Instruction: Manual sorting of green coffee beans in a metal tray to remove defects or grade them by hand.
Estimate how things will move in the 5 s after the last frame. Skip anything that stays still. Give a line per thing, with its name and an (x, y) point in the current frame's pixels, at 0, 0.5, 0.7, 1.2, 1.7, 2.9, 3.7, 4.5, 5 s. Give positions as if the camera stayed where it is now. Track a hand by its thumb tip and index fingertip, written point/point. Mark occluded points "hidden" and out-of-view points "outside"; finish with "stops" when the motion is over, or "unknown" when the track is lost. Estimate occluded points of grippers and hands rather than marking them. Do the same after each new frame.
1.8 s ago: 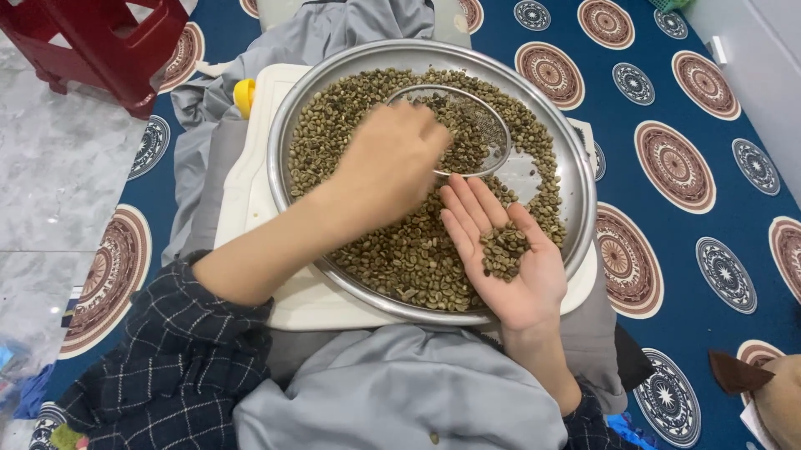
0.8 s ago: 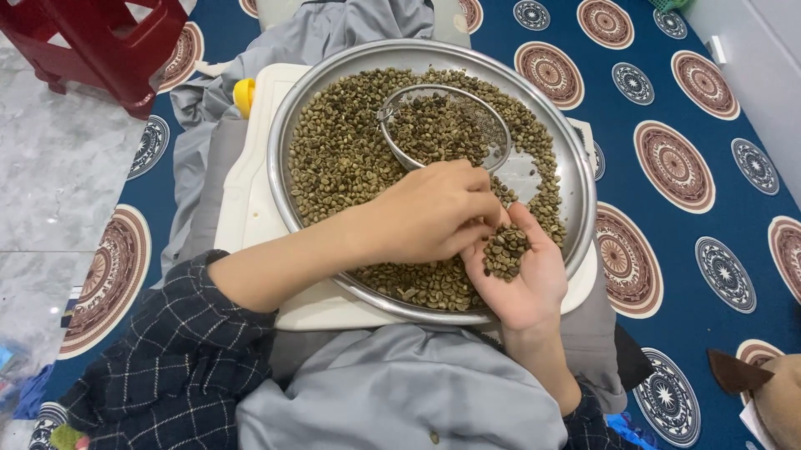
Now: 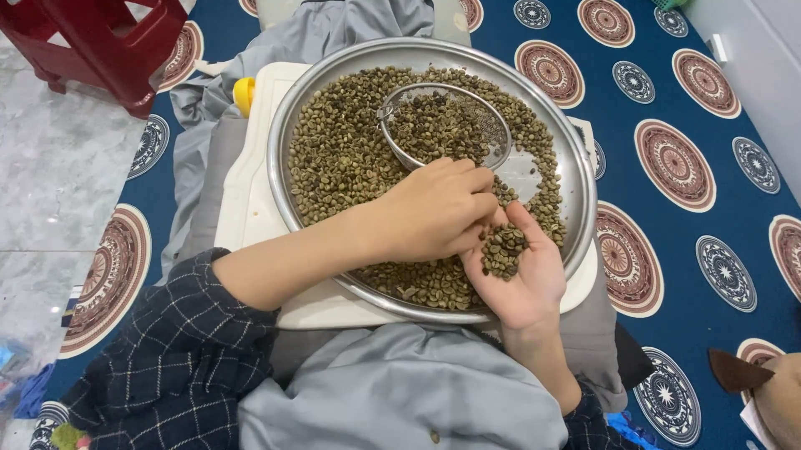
left hand: (479, 229)/(477, 218) (459, 216)/(465, 207) (462, 203)/(470, 198) (485, 226)/(487, 224) (477, 219)/(477, 204) (470, 223)/(483, 209) (470, 160)/(470, 152) (492, 219)/(494, 215) (482, 228)/(488, 205)
right hand: (524, 204)/(513, 210) (517, 204)/(481, 182) (521, 204)/(479, 180) (527, 213)/(499, 191) (521, 223)/(494, 202) (516, 219)/(492, 211) (517, 201)/(472, 176) (528, 213)/(499, 203) (526, 214)/(502, 203)

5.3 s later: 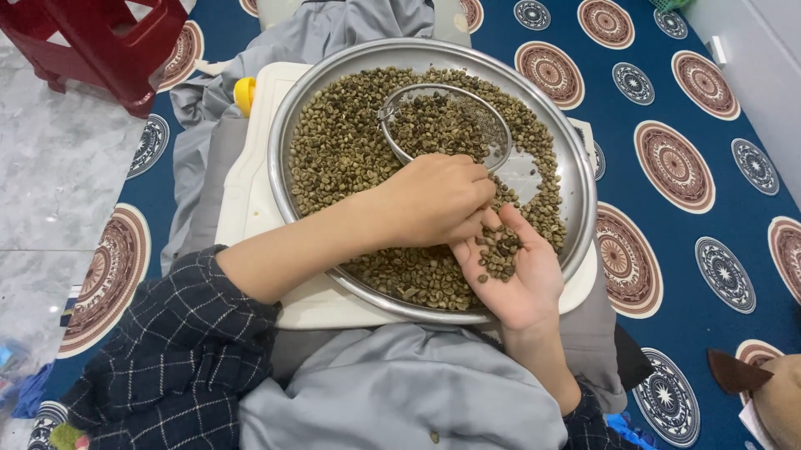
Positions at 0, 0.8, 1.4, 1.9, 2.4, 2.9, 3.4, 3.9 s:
left hand: (475, 211)/(475, 196) (489, 222)/(497, 213) (472, 167)/(477, 160) (473, 200)/(478, 190) (482, 218)/(480, 224) (485, 228)/(491, 221) (483, 211)/(490, 208) (486, 239)/(486, 230)
right hand: (513, 205)/(505, 215) (525, 216)/(505, 206) (516, 199)/(471, 175) (520, 208)/(485, 186) (519, 209)/(510, 208) (518, 213)/(502, 193) (519, 217)/(508, 209) (522, 211)/(495, 189)

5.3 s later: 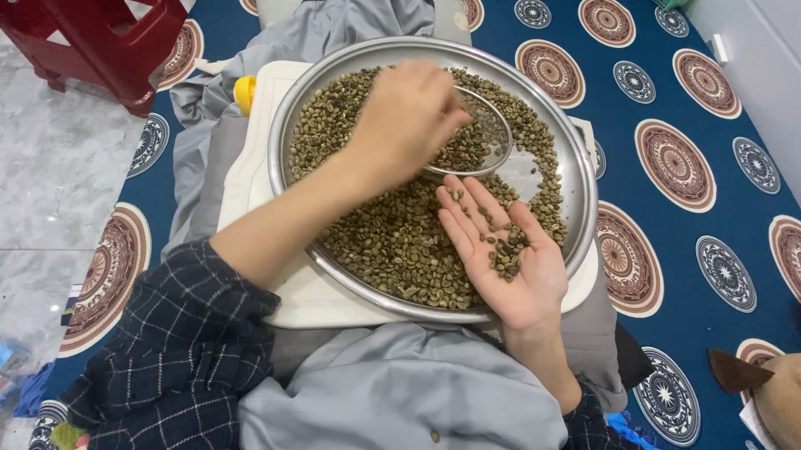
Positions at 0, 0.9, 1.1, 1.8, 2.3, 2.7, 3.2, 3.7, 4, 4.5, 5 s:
left hand: (467, 109)/(446, 110) (479, 233)/(488, 227) (478, 241)/(481, 228) (440, 189)/(452, 184) (485, 235)/(486, 226) (475, 234)/(492, 229) (478, 245)/(480, 219) (476, 235)/(481, 221) (476, 232)/(486, 216) (458, 248)/(470, 231) (474, 235)/(490, 227)
right hand: (515, 206)/(468, 178) (522, 208)/(516, 210) (515, 205)/(511, 209) (517, 198)/(470, 175) (515, 211)/(506, 205) (511, 204)/(460, 186) (519, 210)/(497, 200) (517, 202)/(474, 185) (518, 197)/(486, 186) (505, 213)/(486, 212) (522, 214)/(506, 210)

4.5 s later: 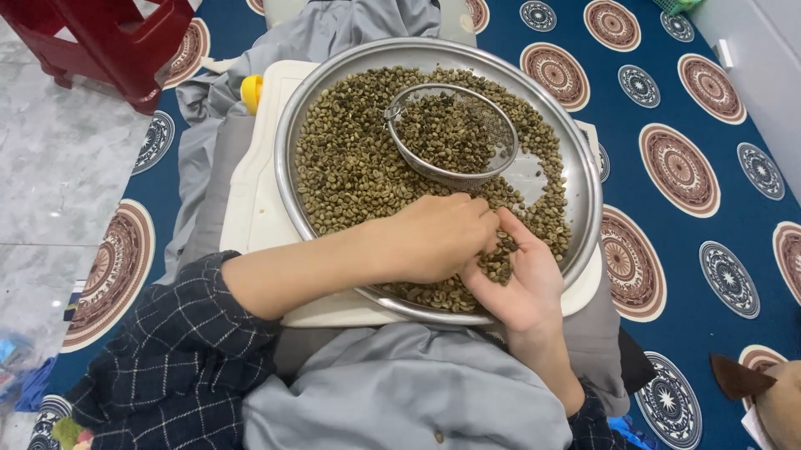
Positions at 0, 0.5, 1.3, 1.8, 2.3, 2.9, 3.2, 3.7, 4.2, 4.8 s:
handful of green coffee beans: (498, 260) (509, 258) stops
left hand: (463, 247)/(475, 231) (480, 235)/(496, 227) (492, 232)/(494, 232) (467, 241)/(488, 220) (440, 145)/(463, 148) (501, 222)/(505, 211) (496, 227)/(498, 213) (500, 222)/(501, 212) (486, 220)/(485, 214) (430, 127)/(441, 120)
right hand: (510, 213)/(491, 212) (527, 213)/(511, 210) (531, 223)/(499, 193) (527, 218)/(491, 193) (529, 202)/(486, 174) (539, 197)/(494, 175) (538, 211)/(506, 197) (539, 212)/(508, 199) (533, 213)/(495, 190) (531, 204)/(483, 174)

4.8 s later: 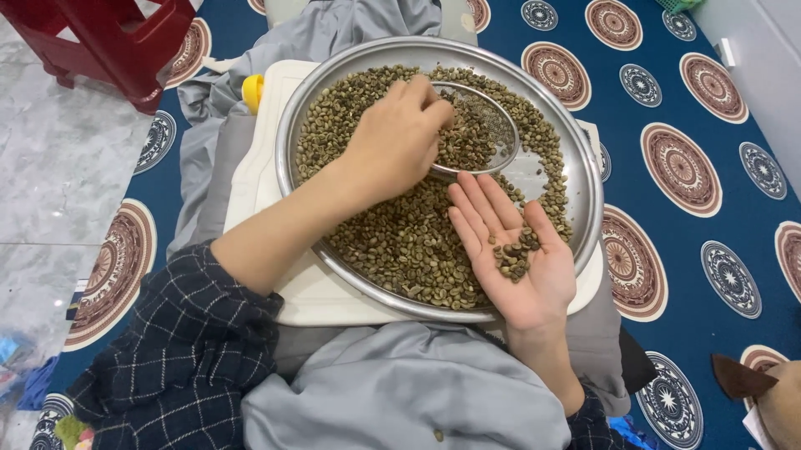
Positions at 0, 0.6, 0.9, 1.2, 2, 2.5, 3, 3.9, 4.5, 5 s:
left hand: (430, 127)/(442, 120) (510, 250)/(525, 249) (508, 247)/(516, 244) (498, 222)/(509, 221) (505, 244)/(516, 239) (493, 228)/(506, 223) (503, 201)/(506, 196) (502, 240)/(506, 238) (500, 220)/(516, 224) (470, 160)/(483, 163)
right hand: (532, 204)/(484, 174) (532, 200)/(476, 175) (527, 202)/(474, 174) (537, 212)/(504, 196) (526, 189)/(480, 170) (528, 210)/(501, 198) (531, 213)/(502, 196) (519, 205)/(473, 181) (528, 207)/(499, 192) (531, 200)/(490, 172)

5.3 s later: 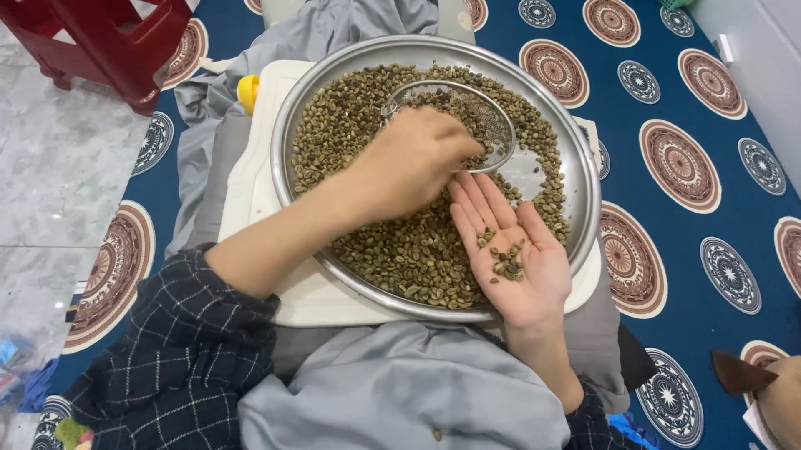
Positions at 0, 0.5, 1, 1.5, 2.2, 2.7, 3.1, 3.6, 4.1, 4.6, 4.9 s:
left hand: (456, 151)/(476, 151) (480, 220)/(493, 219) (470, 223)/(478, 224) (481, 214)/(496, 221) (506, 244)/(516, 243) (508, 257)/(512, 257) (501, 239)/(512, 240) (500, 241)/(506, 231) (497, 208)/(500, 209) (497, 279)/(491, 259) (489, 266)/(488, 259)
right hand: (528, 200)/(485, 171) (530, 221)/(497, 200) (529, 206)/(487, 182) (530, 215)/(497, 192) (526, 190)/(477, 160) (524, 199)/(472, 173) (526, 199)/(497, 183) (523, 195)/(472, 170) (529, 216)/(502, 196) (526, 204)/(483, 177) (523, 202)/(479, 176)

